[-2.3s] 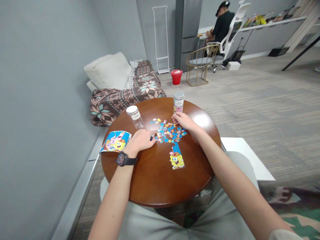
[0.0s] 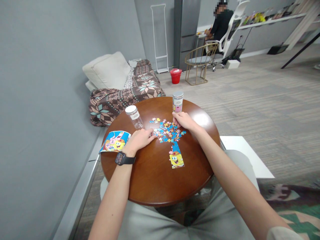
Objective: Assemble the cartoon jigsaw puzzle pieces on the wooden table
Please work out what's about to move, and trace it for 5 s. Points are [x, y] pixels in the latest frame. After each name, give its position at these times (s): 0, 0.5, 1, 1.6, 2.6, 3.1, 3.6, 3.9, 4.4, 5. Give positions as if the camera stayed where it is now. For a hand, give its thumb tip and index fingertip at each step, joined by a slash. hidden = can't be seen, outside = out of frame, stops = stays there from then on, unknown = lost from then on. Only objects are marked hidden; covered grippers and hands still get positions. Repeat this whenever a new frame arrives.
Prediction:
right hand: [172, 113]/[174, 123] [173, 113]/[174, 123] [172, 114]/[174, 124] [172, 115]/[174, 124] [166, 121]/[168, 127] [164, 133]/[162, 132] stops

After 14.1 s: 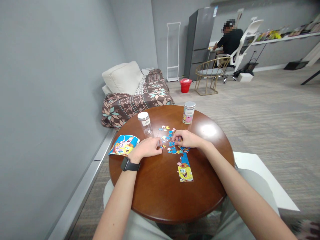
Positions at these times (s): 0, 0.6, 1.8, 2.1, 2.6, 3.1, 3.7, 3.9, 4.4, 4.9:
left hand: [160, 150]/[159, 147] [160, 149]/[160, 149] [159, 149]/[159, 148] [163, 147]/[159, 148] [160, 145]/[159, 146] [161, 146]/[160, 145] [158, 142]/[158, 142] [158, 142]/[158, 143] [164, 137]/[166, 130] [169, 138]/[170, 132]
right hand: [175, 144]/[172, 142] [176, 143]/[173, 142] [175, 143]/[173, 142] [176, 143]/[173, 142] [175, 143]/[173, 142] [175, 143]/[172, 142] [189, 127]/[184, 128] [186, 129]/[181, 130] [175, 133]/[170, 128] [171, 133]/[166, 128]

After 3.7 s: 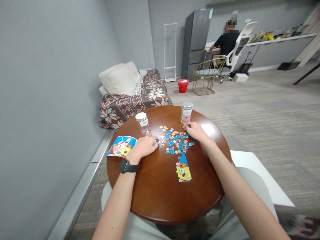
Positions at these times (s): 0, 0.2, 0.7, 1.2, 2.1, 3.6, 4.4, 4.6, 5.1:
left hand: [157, 143]/[157, 142] [156, 142]/[157, 143] [163, 137]/[164, 130] [168, 138]/[168, 132] [165, 139]/[168, 137] [161, 138]/[163, 135] [153, 139]/[161, 136] [153, 139]/[160, 136] [156, 139]/[160, 136]
right hand: [187, 127]/[182, 128] [184, 129]/[179, 130] [173, 133]/[168, 129] [169, 133]/[164, 129] [172, 130]/[169, 133] [183, 126]/[180, 129] [182, 123]/[180, 129] stops

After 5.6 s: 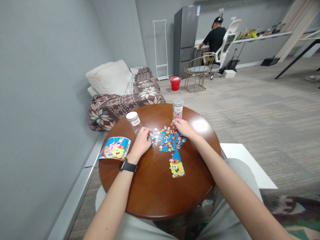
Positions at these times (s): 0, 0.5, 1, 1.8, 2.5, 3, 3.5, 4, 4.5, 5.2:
left hand: [148, 138]/[153, 134] [149, 136]/[149, 133] [154, 134]/[149, 131] [153, 136]/[149, 133] [148, 138]/[149, 134] [158, 142]/[159, 140] [157, 143]/[158, 141] [158, 144]/[158, 142] stops

